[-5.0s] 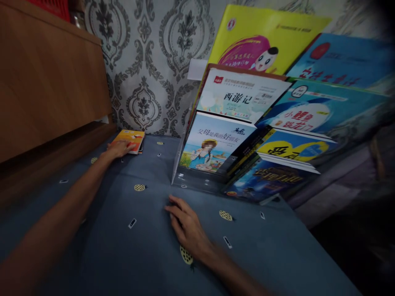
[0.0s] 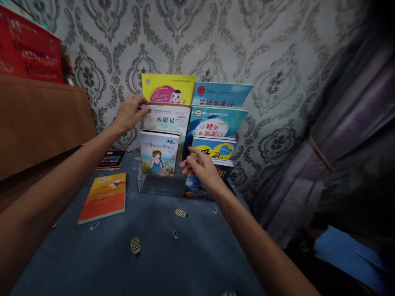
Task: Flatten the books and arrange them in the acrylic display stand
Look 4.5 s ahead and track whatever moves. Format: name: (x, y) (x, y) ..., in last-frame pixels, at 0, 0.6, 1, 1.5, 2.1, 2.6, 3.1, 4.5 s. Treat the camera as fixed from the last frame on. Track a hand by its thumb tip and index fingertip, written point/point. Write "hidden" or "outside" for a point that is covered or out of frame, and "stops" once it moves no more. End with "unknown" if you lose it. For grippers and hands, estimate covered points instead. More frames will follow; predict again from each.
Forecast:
orange illustrated paperback book: (105, 197) (105, 197) (105, 197) (105, 197) (105, 197) (105, 197) (105, 200) (135, 217)
left hand: (147, 109)/(147, 105) (146, 108)/(147, 105) (145, 108)/(147, 106) (144, 108)/(147, 105) (143, 110)/(145, 99) (120, 156)/(121, 152) (108, 179)/(107, 180) (132, 207)/(133, 196)
right hand: (183, 158)/(183, 146) (173, 157)/(183, 143) (174, 158)/(184, 143) (173, 157)/(182, 145) (172, 156)/(182, 145) (164, 178)/(175, 160) (149, 222)/(149, 202) (148, 215)/(149, 199)

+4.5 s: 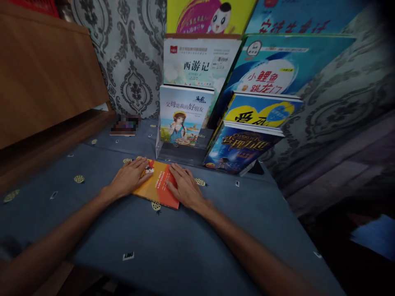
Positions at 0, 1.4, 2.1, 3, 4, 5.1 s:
orange illustrated paperback book: (157, 183) (162, 251) (173, 263) (162, 194) (164, 197) (163, 200)
left hand: (150, 173)/(151, 162) (140, 294)/(164, 226) (146, 288)/(165, 244) (151, 171)/(157, 180) (157, 169)/(160, 167) (158, 176)/(171, 174)
right hand: (167, 181)/(168, 167) (185, 214)/(186, 228) (183, 223)/(169, 225) (182, 190)/(181, 196) (178, 174)/(171, 170) (178, 182)/(175, 170)

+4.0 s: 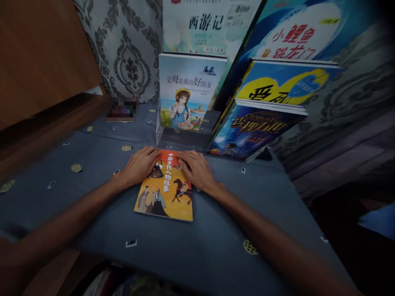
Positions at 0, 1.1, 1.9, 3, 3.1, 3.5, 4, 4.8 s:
orange illustrated paperback book: (166, 186) (165, 184) (164, 185) (164, 185) (165, 186) (168, 184) (142, 177) (144, 174)
left hand: (158, 157)/(161, 155) (159, 164)/(173, 161) (160, 218)/(182, 218) (165, 226)/(184, 222) (167, 220)/(181, 217) (181, 189)/(173, 177) (172, 195)/(158, 178) (170, 181)/(166, 171)
right hand: (181, 161)/(173, 157) (180, 170)/(177, 158) (181, 168)/(176, 157) (182, 168)/(177, 158) (182, 169)/(177, 158) (186, 167)/(182, 157) (180, 183)/(169, 175) (183, 168)/(173, 161)

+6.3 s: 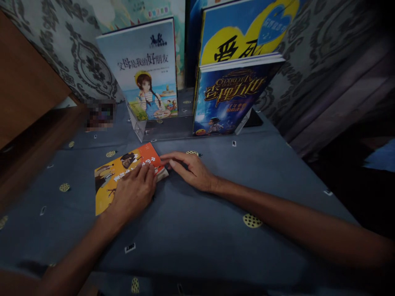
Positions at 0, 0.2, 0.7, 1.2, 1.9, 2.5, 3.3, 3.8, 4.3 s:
orange illustrated paperback book: (127, 178) (126, 177) (123, 178) (120, 169) (124, 171) (122, 172) (121, 173) (124, 173) (119, 178)
left hand: (153, 176)/(154, 167) (156, 177)/(154, 168) (150, 178)/(152, 167) (146, 163)/(144, 156) (137, 193)/(143, 168) (138, 200)/(142, 182) (135, 198)/(140, 187) (119, 165)/(118, 156) (108, 162)/(107, 159)
right hand: (169, 161)/(157, 160) (167, 167)/(157, 168) (164, 175)/(154, 173) (156, 161)/(148, 156) (145, 154)/(141, 146) (142, 156)/(142, 146) (132, 189)/(136, 167) (133, 201)/(134, 165) (138, 207)/(135, 166)

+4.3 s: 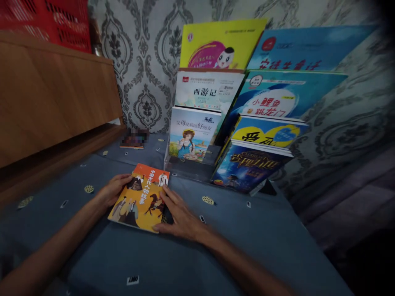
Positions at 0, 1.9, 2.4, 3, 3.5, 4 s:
orange illustrated paperback book: (141, 197) (149, 189) (145, 187) (153, 177) (180, 149) (189, 149)
left hand: (137, 179)/(137, 176) (121, 158)/(135, 171) (116, 159)/(130, 167) (133, 163)/(129, 177) (151, 133)/(155, 150) (167, 137)/(168, 150)
right hand: (151, 233)/(157, 191) (166, 216)/(151, 207) (166, 216)/(152, 204) (178, 201)/(163, 189) (201, 178)/(187, 161) (206, 175)/(194, 158)

